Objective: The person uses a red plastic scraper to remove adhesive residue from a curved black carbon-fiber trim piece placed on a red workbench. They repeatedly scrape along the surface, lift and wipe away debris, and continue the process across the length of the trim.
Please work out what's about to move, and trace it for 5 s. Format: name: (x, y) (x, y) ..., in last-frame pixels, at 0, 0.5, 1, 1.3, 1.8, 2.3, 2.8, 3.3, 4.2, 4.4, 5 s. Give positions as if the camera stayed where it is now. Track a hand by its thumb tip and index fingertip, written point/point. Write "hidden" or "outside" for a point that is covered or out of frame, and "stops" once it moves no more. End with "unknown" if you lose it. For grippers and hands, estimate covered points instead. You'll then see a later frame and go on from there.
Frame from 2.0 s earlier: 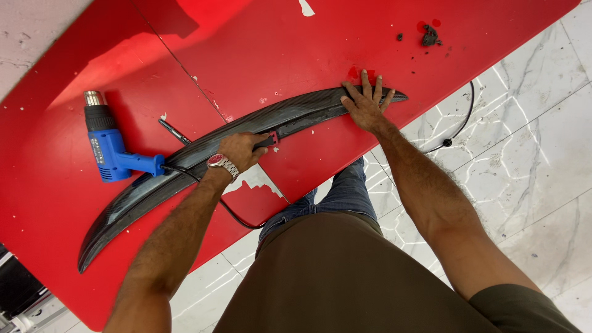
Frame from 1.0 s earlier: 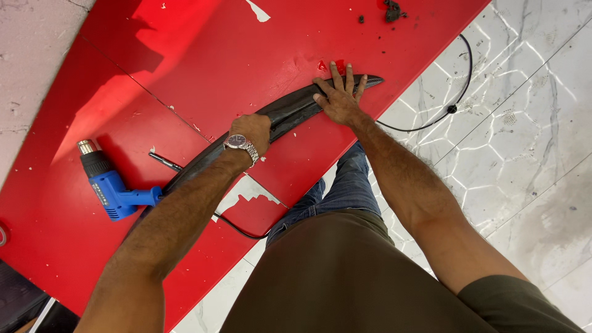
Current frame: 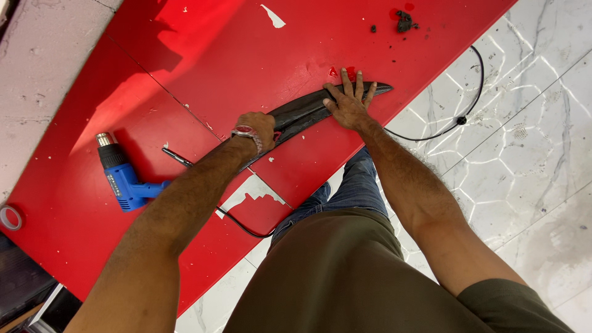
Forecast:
left hand: (276, 139)/(264, 130) (268, 144)/(259, 138) (277, 137)/(270, 131) (274, 133)/(272, 132) (270, 148)/(257, 133) (272, 140)/(269, 141) (274, 158)/(271, 147) (276, 137)/(274, 140) (279, 136)/(280, 132) (278, 131)/(281, 128) (288, 127)/(291, 125)

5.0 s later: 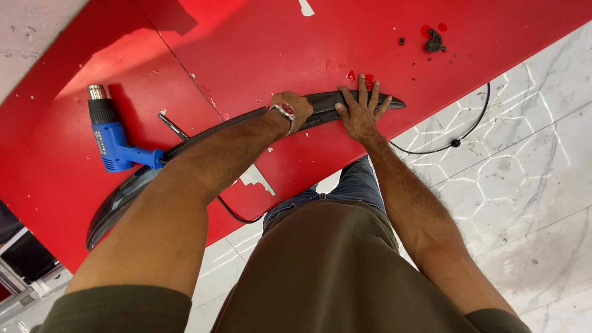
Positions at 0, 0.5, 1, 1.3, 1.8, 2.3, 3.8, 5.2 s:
red and black plastic scraper: hidden hidden hidden (292, 133) (290, 135) hidden (300, 122) (303, 157)
left hand: (294, 121)/(297, 120) (289, 124)/(292, 116) (300, 124)/(302, 124) (282, 146)/(285, 142) (282, 147)/(282, 138) (293, 129)/(286, 129) (303, 115)/(304, 106) (295, 167)/(294, 158)
right hand: (337, 102)/(340, 84) (338, 102)/(341, 84) (337, 101)/(341, 84) (336, 102)/(341, 85) (337, 102)/(341, 85) (335, 102)/(340, 85) (337, 103)/(341, 86) (313, 148)/(308, 134)

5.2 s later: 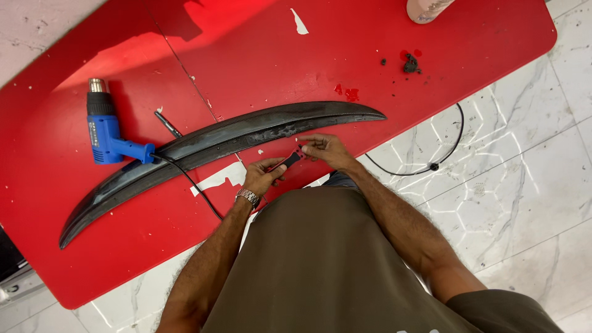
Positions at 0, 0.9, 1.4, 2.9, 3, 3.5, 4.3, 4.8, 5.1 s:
red and black plastic scraper: (292, 158) (299, 167) (299, 168) (286, 174) (281, 170) (269, 171) (264, 170) stops
small dark lump of adhesive residue: hidden (310, 161) (308, 157) (308, 161) (323, 148) (405, 70) (406, 63) stops
left hand: (284, 167)/(283, 159) (299, 170)/(302, 160) (300, 169)/(303, 160) (294, 163)/(295, 162) (288, 159)/(288, 157) (273, 158)/(273, 157) (266, 154)/(266, 153) stops
right hand: (303, 149)/(298, 136) (307, 154)/(308, 157) (303, 157)/(304, 159) (305, 155)/(304, 156) (320, 142)/(319, 143) (404, 70)/(404, 68) (405, 54)/(409, 62) (401, 65)/(411, 60) (404, 54)/(415, 52)

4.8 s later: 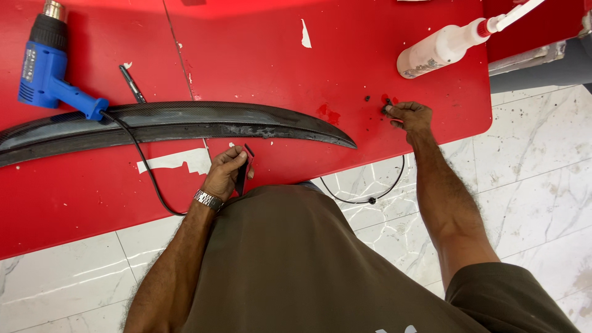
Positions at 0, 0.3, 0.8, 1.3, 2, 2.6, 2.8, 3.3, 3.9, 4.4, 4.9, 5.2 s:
red and black plastic scraper: (243, 166) (242, 165) (238, 165) (244, 164) (258, 154) (274, 136) (273, 135) (270, 133) (267, 130) (261, 133) (265, 135) (270, 134)
left hand: (249, 153)/(249, 152) (245, 153)/(245, 153) (238, 150)/(238, 149) (245, 160)/(248, 159) (253, 162)/(255, 151) (266, 130)/(265, 131) (267, 133)/(266, 127) (274, 127)/(274, 117) (256, 131)/(255, 127) (254, 136)/(253, 133) (258, 138)/(258, 138) (264, 137)/(264, 138)
right hand: (387, 109)/(395, 108) (391, 100)/(399, 102) (401, 103)/(402, 95) (318, 130)/(320, 114) (307, 144)/(306, 136) (318, 135)/(319, 125) stops

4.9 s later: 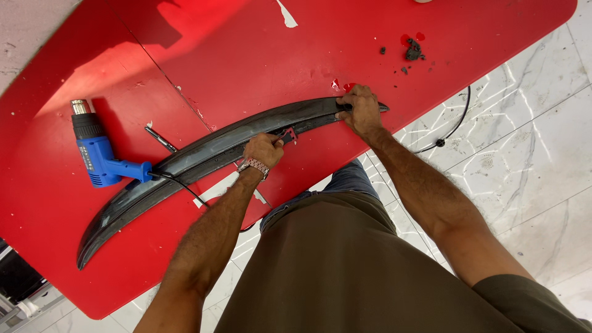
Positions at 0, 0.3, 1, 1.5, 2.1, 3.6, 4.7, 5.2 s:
red and black plastic scraper: (286, 137) (290, 135) (294, 133) (300, 131) (287, 140) (325, 126) (292, 135) (296, 134)
left hand: (280, 143)/(281, 142) (284, 141)/(285, 140) (288, 137)/(290, 139) (295, 137)/(296, 136) (283, 148)/(282, 144) (327, 129)/(321, 134) (289, 140)/(284, 145) (290, 138)/(286, 143)

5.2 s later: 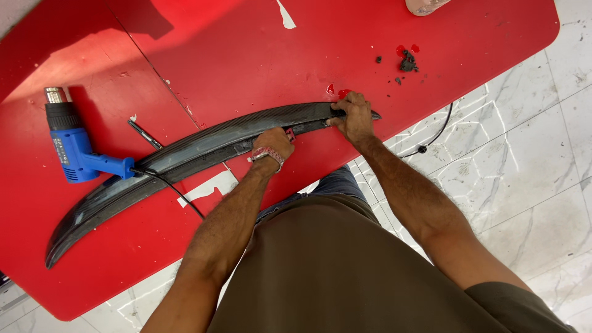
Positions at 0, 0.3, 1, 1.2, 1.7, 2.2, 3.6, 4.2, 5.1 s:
red and black plastic scraper: (290, 135) (286, 135) (290, 133) (294, 132) (292, 133) (295, 132) (297, 131) (299, 130) (301, 128)
left hand: (284, 139)/(279, 143) (289, 139)/(280, 144) (290, 139)/(276, 141) (286, 135)/(284, 139) (293, 138)/(285, 144) (282, 132)/(281, 136) (297, 136)/(289, 138) (301, 134)/(294, 139) (302, 131)/(294, 135)

